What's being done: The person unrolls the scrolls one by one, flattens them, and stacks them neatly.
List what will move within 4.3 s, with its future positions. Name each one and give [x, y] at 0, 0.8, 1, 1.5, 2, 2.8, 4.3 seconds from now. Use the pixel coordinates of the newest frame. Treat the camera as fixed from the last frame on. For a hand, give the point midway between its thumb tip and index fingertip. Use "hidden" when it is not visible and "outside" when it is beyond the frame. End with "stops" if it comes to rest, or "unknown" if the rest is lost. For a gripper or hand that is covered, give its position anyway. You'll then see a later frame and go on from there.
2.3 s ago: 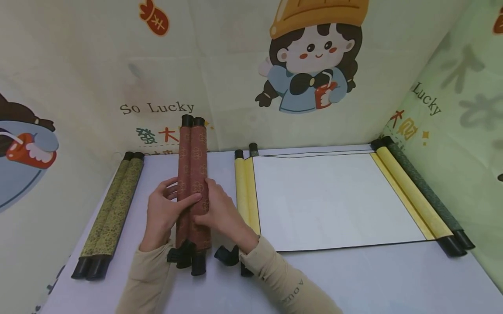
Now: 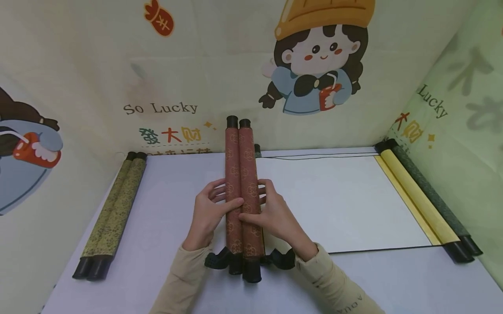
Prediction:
dark red patterned scroll: [242, 193] [248, 192] [245, 192] [248, 192] [250, 194] [252, 190] [256, 189]
left hand: [234, 189] [229, 189] [225, 189] [222, 189] [226, 190] [221, 188] [219, 188]
right hand: [245, 199] [264, 196] [268, 195] [274, 194] [271, 195] [283, 192] [296, 183]

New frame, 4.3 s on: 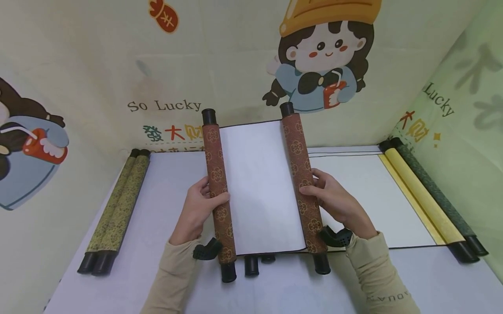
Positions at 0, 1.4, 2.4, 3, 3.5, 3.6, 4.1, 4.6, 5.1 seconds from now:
dark red patterned scroll: [259, 187] [256, 188] [254, 188] [255, 188] [256, 189] [257, 190] [257, 194] [260, 196] [261, 197]
left hand: [222, 185] [209, 183] [195, 178] [190, 178] [189, 177] [186, 177] [177, 177] [172, 178] [167, 178]
right hand: [300, 181] [305, 180] [311, 177] [317, 178] [317, 174] [322, 173] [335, 168] [347, 164] [354, 161]

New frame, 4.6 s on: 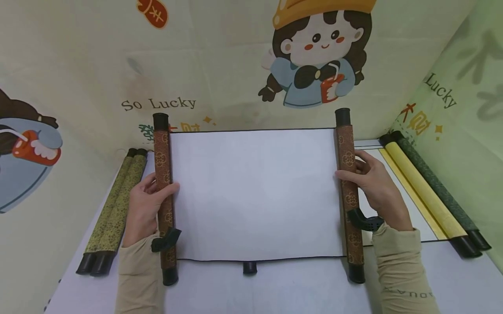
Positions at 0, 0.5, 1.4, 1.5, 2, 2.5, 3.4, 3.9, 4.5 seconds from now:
dark red patterned scroll: [256, 194] [257, 195] [259, 191] [258, 193] [264, 199] [266, 197] [267, 202] [280, 198] [310, 186]
left hand: [167, 178] [162, 177] [148, 172] [147, 172] [146, 179] [147, 178] [153, 180] [163, 176] [195, 163]
right hand: [345, 160] [352, 157] [367, 149] [367, 152] [375, 154] [380, 151] [374, 158] [390, 148] [423, 135]

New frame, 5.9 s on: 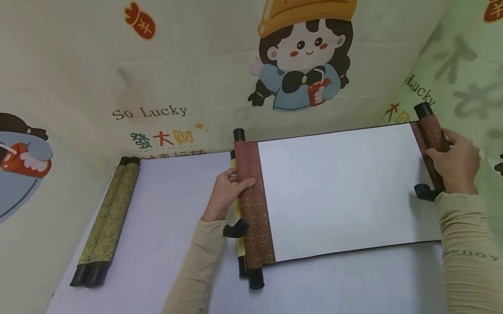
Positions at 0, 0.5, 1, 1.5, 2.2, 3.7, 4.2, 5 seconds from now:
dark red patterned scroll: [344, 192] [352, 200] [353, 203] [352, 207] stops
left hand: [248, 175] [255, 184] [258, 185] [262, 186] [272, 194] [256, 190] [235, 189] [205, 191]
right hand: [445, 136] [437, 149] [432, 156] [428, 163] [428, 167] [363, 157] [324, 164] [270, 171]

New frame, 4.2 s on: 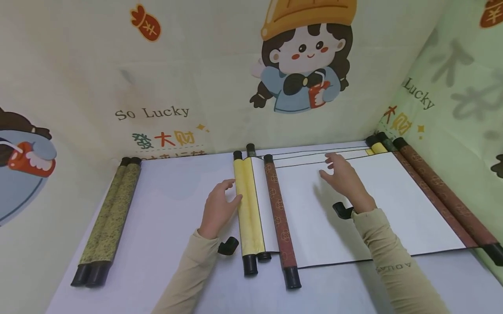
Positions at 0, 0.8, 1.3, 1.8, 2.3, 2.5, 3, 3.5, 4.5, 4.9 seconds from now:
olive green floral scroll: [112, 217] [112, 217] [112, 217] [112, 217] [112, 217] [112, 217] [112, 219] [112, 219] [115, 216] [123, 215]
left hand: [237, 189] [207, 191] [184, 189] [165, 188] [143, 188] [135, 191] [119, 194] [112, 196] [104, 202] [110, 204]
right hand: [324, 164] [271, 171] [241, 175] [219, 177] [193, 182] [184, 187] [165, 201] [160, 207] [134, 219] [130, 226]

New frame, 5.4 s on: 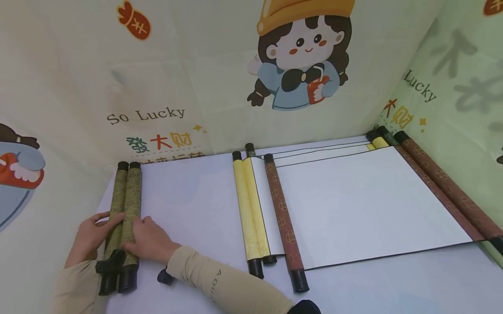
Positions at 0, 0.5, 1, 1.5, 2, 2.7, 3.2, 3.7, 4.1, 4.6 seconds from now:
olive green floral scroll: [123, 223] [129, 218] [135, 208] [139, 203] [150, 201] [170, 198] [183, 198] [195, 194] [207, 193] [227, 195]
left hand: [109, 214] [117, 212] [120, 204] [129, 200] [142, 196] [163, 194] [176, 193] [188, 190] [200, 190] [221, 193]
right hand: [122, 238] [127, 233] [135, 221] [142, 214] [154, 207] [175, 207] [187, 205] [198, 202] [209, 199] [228, 198]

